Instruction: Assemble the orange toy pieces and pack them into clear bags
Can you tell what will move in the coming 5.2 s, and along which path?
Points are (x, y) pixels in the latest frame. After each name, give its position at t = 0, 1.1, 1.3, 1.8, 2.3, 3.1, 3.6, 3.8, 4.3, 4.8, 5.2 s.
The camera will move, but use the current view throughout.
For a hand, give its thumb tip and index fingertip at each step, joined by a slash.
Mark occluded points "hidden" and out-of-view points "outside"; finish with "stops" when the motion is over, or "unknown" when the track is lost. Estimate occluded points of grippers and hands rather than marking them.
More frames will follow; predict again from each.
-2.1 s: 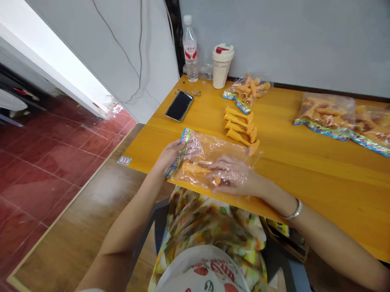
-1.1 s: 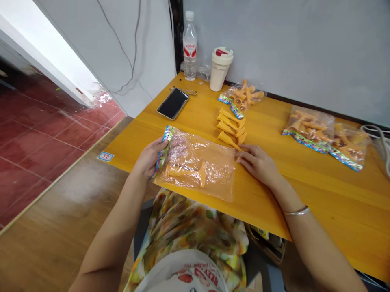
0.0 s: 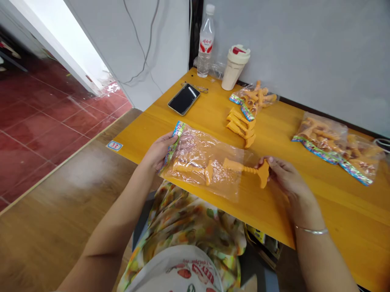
orange T-shaped toy: (246, 169) (195, 158) (192, 161) (196, 162) stops
orange T-shaped toy: (241, 124) (241, 124) (241, 124) (241, 124) (255, 130) (233, 173) (216, 160) (210, 154) (205, 152) (200, 152) (200, 152)
right hand: (266, 159)/(259, 167) (236, 167)/(221, 158) (234, 175)/(217, 163) (247, 144)/(249, 132) (261, 138)/(260, 134) (248, 177)/(244, 169) (229, 166)/(227, 167) (222, 159)/(222, 168) (219, 156)/(215, 146) (218, 156)/(215, 149) (242, 157)/(239, 160)

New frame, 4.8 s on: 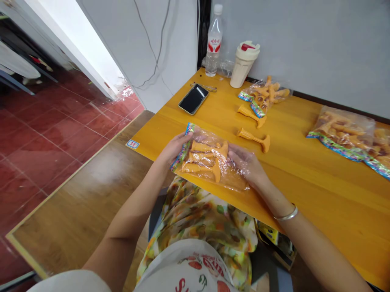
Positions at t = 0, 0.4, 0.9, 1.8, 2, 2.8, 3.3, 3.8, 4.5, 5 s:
orange T-shaped toy: (254, 138) (254, 138) (253, 133) (258, 165) (264, 169) (240, 165) (223, 159) (215, 165) hidden hidden
right hand: (228, 152)/(224, 146) (252, 154)/(249, 157) (250, 137)/(249, 122) (273, 174)/(273, 168) (278, 176)/(278, 174) (253, 169)/(252, 167) (237, 162)/(233, 159) (228, 169)/(220, 163) (261, 144)/(256, 142) (248, 118)/(249, 105)

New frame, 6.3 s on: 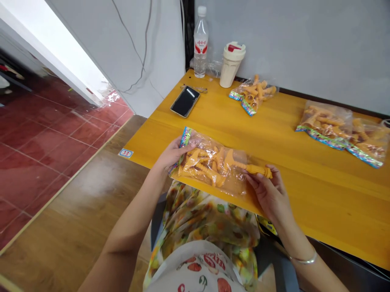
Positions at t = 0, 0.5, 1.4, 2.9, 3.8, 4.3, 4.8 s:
clear bag with colorful header: (212, 165) (212, 163) (210, 162) (223, 148) (249, 161) (296, 128) (304, 111)
orange T-shaped toy: (247, 167) (227, 160) (215, 153) hidden hidden hidden hidden
left hand: (198, 145)/(197, 138) (197, 145)/(197, 137) (200, 150)/(197, 138) (206, 155)/(202, 167) (225, 165)/(245, 154) (251, 138)/(244, 127) (245, 139)/(241, 126)
right hand: (257, 174)/(266, 167) (236, 167)/(244, 161) (228, 160)/(230, 152) (243, 166)/(246, 174) (253, 198)/(260, 164) (323, 110)/(312, 113) (313, 95)/(317, 103)

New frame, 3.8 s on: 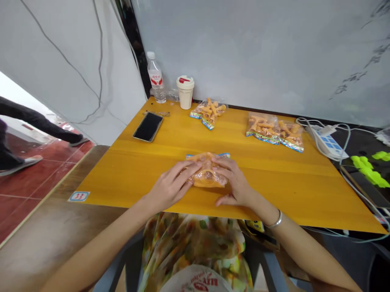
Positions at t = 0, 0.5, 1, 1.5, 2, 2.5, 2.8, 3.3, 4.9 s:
clear bag with colorful header: (208, 170) (240, 134) (247, 118) stops
clear bag with colorful header: (208, 112) (208, 112) (208, 112) (208, 111) (196, 130) (194, 133) (197, 136) (196, 143) hidden
left hand: (189, 179)/(200, 166) (209, 150)/(203, 141) (207, 151)/(202, 140) (198, 140)/(195, 136) (170, 125)/(172, 126) (178, 134)/(175, 128) (177, 134)/(177, 131) (175, 131)/(176, 133) unknown
right hand: (214, 203)/(213, 172) (250, 121)/(247, 123) (250, 108)/(254, 113) (209, 118)/(217, 122) (187, 147)/(184, 148) (216, 144)/(214, 147) (219, 142)/(213, 139) (210, 154)/(207, 147) (217, 145)/(218, 137)

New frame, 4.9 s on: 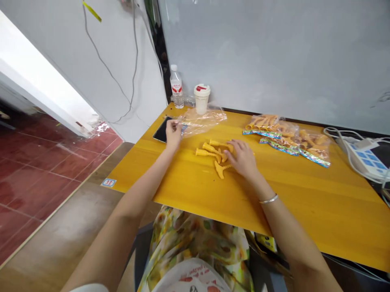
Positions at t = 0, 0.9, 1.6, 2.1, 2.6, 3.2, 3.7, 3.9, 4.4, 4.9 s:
orange T-shaped screw toy: hidden (229, 166) (209, 174) (213, 174) (213, 174) (213, 174) (213, 174) (213, 173) (222, 161) (222, 163)
orange T-shaped toy: (207, 153) (207, 153) (207, 153) (213, 156) stops
orange T-shaped toy: hidden (248, 167) (234, 163) (234, 163) (246, 149) (215, 135) stops
orange toy sleeve: hidden (238, 164) (201, 171) (205, 169) (205, 169) (205, 169) (205, 169) (205, 168) (206, 167) (208, 166)
right hand: (227, 151)/(228, 143) (248, 161)/(252, 163) (213, 177)/(211, 176) (228, 164)/(231, 164) (252, 156)/(250, 152) (222, 135)/(220, 131) (234, 142)/(236, 136) (219, 171)/(218, 163) (225, 164)/(224, 159) (231, 171)/(224, 175)

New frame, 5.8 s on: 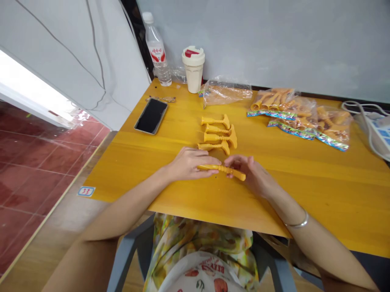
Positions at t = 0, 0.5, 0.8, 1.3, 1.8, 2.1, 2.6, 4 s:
orange T-shaped screw toy: (229, 170) (240, 159) (258, 146) (263, 149) stops
orange T-shaped screw toy: (220, 138) (220, 138) (220, 138) (220, 138) (227, 138) (227, 160) (226, 164) (257, 139)
orange toy sleeve: (207, 167) (188, 138) stops
orange toy sleeve: (211, 137) (211, 137) (211, 137) (211, 137) (215, 129) (212, 160) (207, 164) (186, 132)
left hand: (216, 172)/(218, 164) (194, 140)/(195, 143) (192, 139)/(192, 133) (191, 137)/(192, 127) (203, 149)/(206, 130) (213, 164)/(215, 155) (214, 169)/(215, 162) (183, 125)/(184, 123)
right hand: (246, 159)/(226, 162) (248, 162)/(242, 157) (261, 148)/(261, 147) (238, 149)/(231, 136) (232, 150)/(229, 147) (233, 165)/(220, 160) (248, 157)/(232, 165) (264, 141)/(260, 137)

